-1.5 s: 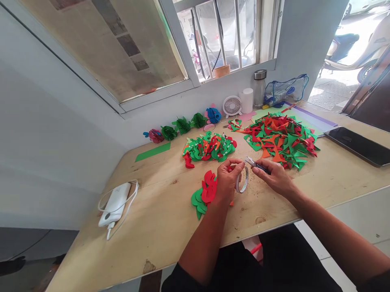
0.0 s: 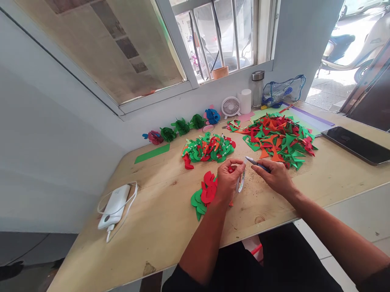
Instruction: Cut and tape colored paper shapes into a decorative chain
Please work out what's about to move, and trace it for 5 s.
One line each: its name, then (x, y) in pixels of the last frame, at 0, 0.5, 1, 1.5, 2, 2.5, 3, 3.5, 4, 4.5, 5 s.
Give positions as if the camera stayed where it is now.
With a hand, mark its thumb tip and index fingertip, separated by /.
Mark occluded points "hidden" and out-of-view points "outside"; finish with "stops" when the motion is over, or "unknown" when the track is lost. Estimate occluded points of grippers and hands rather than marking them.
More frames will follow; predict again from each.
white tape roll: (241, 180) (244, 164) (246, 169) (248, 173) stops
blue-handled thread snips: (260, 165) (269, 158) (280, 152) (280, 149) (280, 147) (269, 158) (260, 171) (260, 175) (257, 175) (253, 175) (248, 176)
red curved paper cutout: (232, 170) (240, 167) hidden hidden hidden (237, 157) (229, 184) (227, 186) (225, 182) stops
left hand: (246, 164)/(243, 165) (250, 166)/(249, 159) (262, 167)/(259, 156) (253, 154)/(256, 153) (253, 154)/(255, 154) (248, 155)/(246, 156) (230, 166)/(227, 165) (230, 167)/(229, 167) (232, 166)/(231, 167) (235, 165)/(234, 166) (228, 168)/(229, 160)
right hand: (252, 167)/(255, 172) (259, 160)/(260, 161) (272, 151)/(270, 156) (275, 150)/(272, 153) (275, 150)/(271, 153) (260, 159)/(261, 163) (256, 174)/(259, 168) (255, 177)/(260, 171) (236, 164)/(236, 166) stops

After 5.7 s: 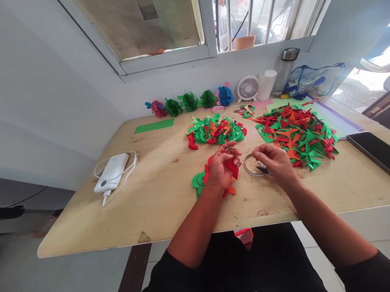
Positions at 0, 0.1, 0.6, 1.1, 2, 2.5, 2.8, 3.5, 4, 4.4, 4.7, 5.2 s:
red curved paper cutout: (233, 167) (233, 167) (235, 166) (237, 166) (239, 164) (244, 156) (245, 155) (242, 155) (245, 158) stops
left hand: (234, 158)/(235, 146) (232, 158)/(234, 143) (233, 155)/(231, 139) (235, 151)/(234, 138) (237, 150)/(240, 140) (243, 153)/(243, 146) (245, 155)/(243, 154) (243, 154)/(238, 154) (247, 157)/(242, 155) (249, 157)/(243, 156) stops
right hand: (253, 153)/(254, 156) (250, 155)/(253, 159) (252, 154)/(251, 159) (268, 146)/(267, 150) (241, 159)/(244, 171) (245, 155)/(246, 163) (247, 153)/(247, 162) (266, 160)/(262, 161) (262, 162)/(261, 164) (261, 160)/(261, 162) (262, 159)/(262, 161) (265, 152)/(266, 156)

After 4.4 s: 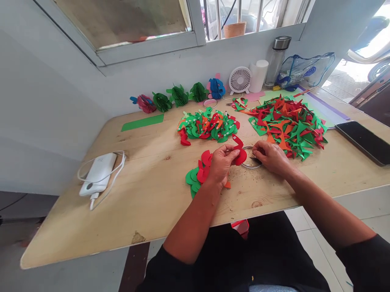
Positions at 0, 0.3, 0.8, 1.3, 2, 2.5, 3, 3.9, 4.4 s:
left hand: (242, 151)/(237, 150) (245, 153)/(240, 153) (243, 152)/(239, 150) (240, 153)/(238, 150) (241, 154)/(241, 148) (241, 154)/(240, 149) (247, 155)/(244, 149) (247, 150)/(244, 151) (250, 153)/(246, 153)
right hand: (254, 152)/(255, 155) (255, 152)/(256, 154) (258, 145)/(259, 148) (245, 151)/(244, 153) (245, 152)/(245, 156) (253, 142)/(252, 142) (248, 146)/(250, 134) (245, 140)/(246, 128) (246, 140)/(247, 128)

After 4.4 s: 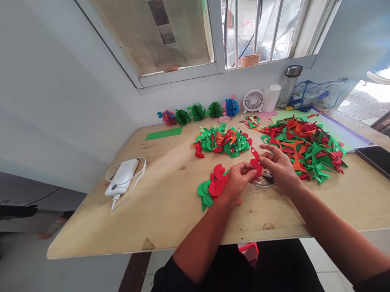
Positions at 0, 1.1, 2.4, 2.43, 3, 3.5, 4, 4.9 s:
left hand: (262, 171)/(258, 170) (255, 166)/(251, 165) (255, 166)/(252, 168) (255, 166)/(252, 168) (254, 166)/(252, 167) (252, 165)/(249, 167) (251, 166)/(250, 167) (257, 168)/(254, 169)
right hand: (259, 158)/(260, 146) (253, 164)/(254, 167) (255, 165)/(253, 167) (255, 165)/(253, 167) (255, 166)/(253, 168) (255, 165)/(253, 166) (256, 163)/(254, 164) (259, 160)/(260, 149)

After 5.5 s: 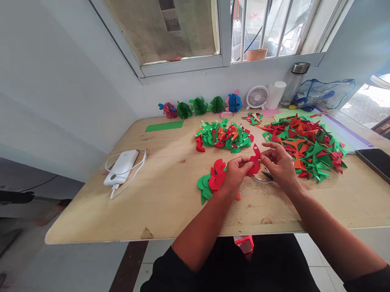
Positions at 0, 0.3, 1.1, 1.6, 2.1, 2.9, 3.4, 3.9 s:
red curved paper cutout: (255, 160) (252, 159) (251, 160) (249, 161) stops
right hand: (260, 157)/(261, 146) (262, 156)/(262, 147) (256, 163)/(253, 162) (255, 165)/(251, 162) (254, 164)/(250, 161) (255, 164)/(252, 162) (253, 166)/(249, 161) (254, 165)/(250, 159)

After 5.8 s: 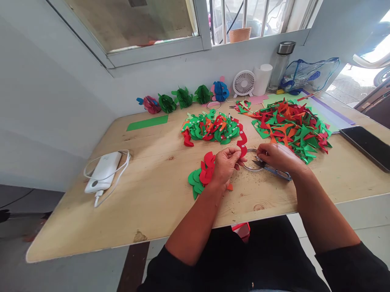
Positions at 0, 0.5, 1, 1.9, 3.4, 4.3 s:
right hand: (261, 156)/(260, 159) (262, 153)/(260, 156) (259, 152)/(257, 154) (254, 153)/(254, 155) (255, 152)/(253, 155) (255, 158)/(254, 159)

